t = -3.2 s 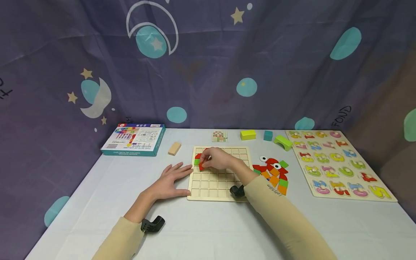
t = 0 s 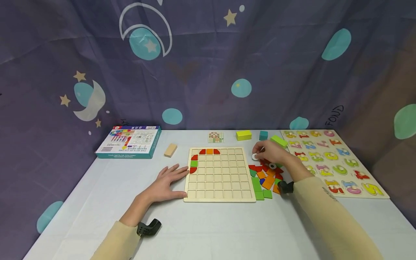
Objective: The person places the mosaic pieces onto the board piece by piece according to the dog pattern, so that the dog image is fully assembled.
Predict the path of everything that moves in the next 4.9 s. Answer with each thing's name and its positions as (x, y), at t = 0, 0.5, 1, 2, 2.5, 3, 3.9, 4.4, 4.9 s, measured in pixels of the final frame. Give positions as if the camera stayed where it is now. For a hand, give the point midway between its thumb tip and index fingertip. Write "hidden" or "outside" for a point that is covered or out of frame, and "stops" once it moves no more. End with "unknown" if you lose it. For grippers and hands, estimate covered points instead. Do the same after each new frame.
white eye piece: (255, 157) (229, 153) (211, 155) (202, 157) stops
right hand: (260, 156) (235, 153) (216, 155) (207, 158) (212, 156) (239, 150) (277, 166) stops

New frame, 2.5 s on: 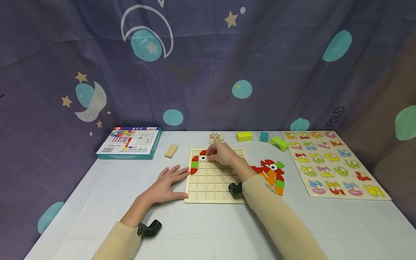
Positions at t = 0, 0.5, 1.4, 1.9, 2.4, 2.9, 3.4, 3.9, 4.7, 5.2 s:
white eye piece: (273, 167) (273, 167) (273, 167) (273, 166) (272, 167) (272, 167) (272, 166) (248, 159) (217, 158) (217, 158)
right hand: (213, 157) (240, 151) (278, 167) (277, 168) (277, 168) (276, 170) (275, 166) (254, 158) (224, 156) (225, 158)

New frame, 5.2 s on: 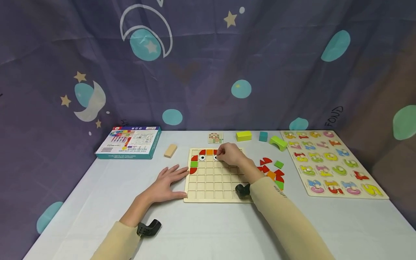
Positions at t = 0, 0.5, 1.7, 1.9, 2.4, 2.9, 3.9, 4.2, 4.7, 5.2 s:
small red triangle piece: (262, 162) hidden (264, 161) (264, 161) (254, 158) (225, 160) (208, 159) stops
right hand: (224, 157) (252, 155) (269, 162) (268, 162) (259, 158) (232, 159) (214, 158) (213, 158) (226, 153) (253, 160)

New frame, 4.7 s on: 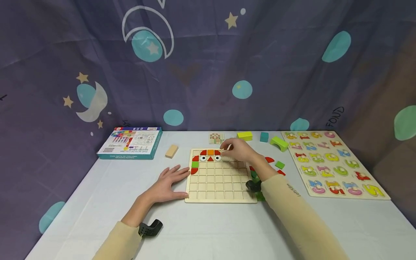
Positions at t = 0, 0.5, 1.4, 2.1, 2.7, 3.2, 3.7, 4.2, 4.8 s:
red quarter-circle piece: (253, 168) (253, 168) (253, 167) (249, 162) (245, 163) (237, 160) (222, 162) (218, 164) (217, 165)
right hand: (227, 153) (254, 161) (258, 169) (254, 163) (249, 160) (240, 162) (226, 162) (222, 164) (223, 167)

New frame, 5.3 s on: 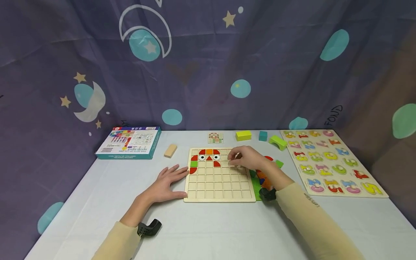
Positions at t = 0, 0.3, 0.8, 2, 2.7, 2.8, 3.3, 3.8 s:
red quarter-circle piece: (258, 169) (258, 169) (258, 169) (243, 167) (221, 169) (218, 169) stops
right hand: (235, 163) (251, 164) (263, 167) (248, 165) (226, 167) (224, 168) stops

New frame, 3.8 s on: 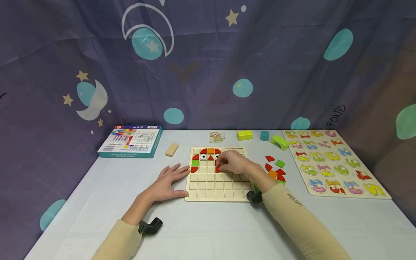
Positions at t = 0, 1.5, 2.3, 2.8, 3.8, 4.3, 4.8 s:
red quarter-circle piece: (270, 158) (270, 158) (269, 157) (265, 156) (223, 157) (207, 160) (202, 163)
right hand: (224, 169) (261, 153) (273, 159) (270, 158) (227, 157) (212, 160) (207, 163)

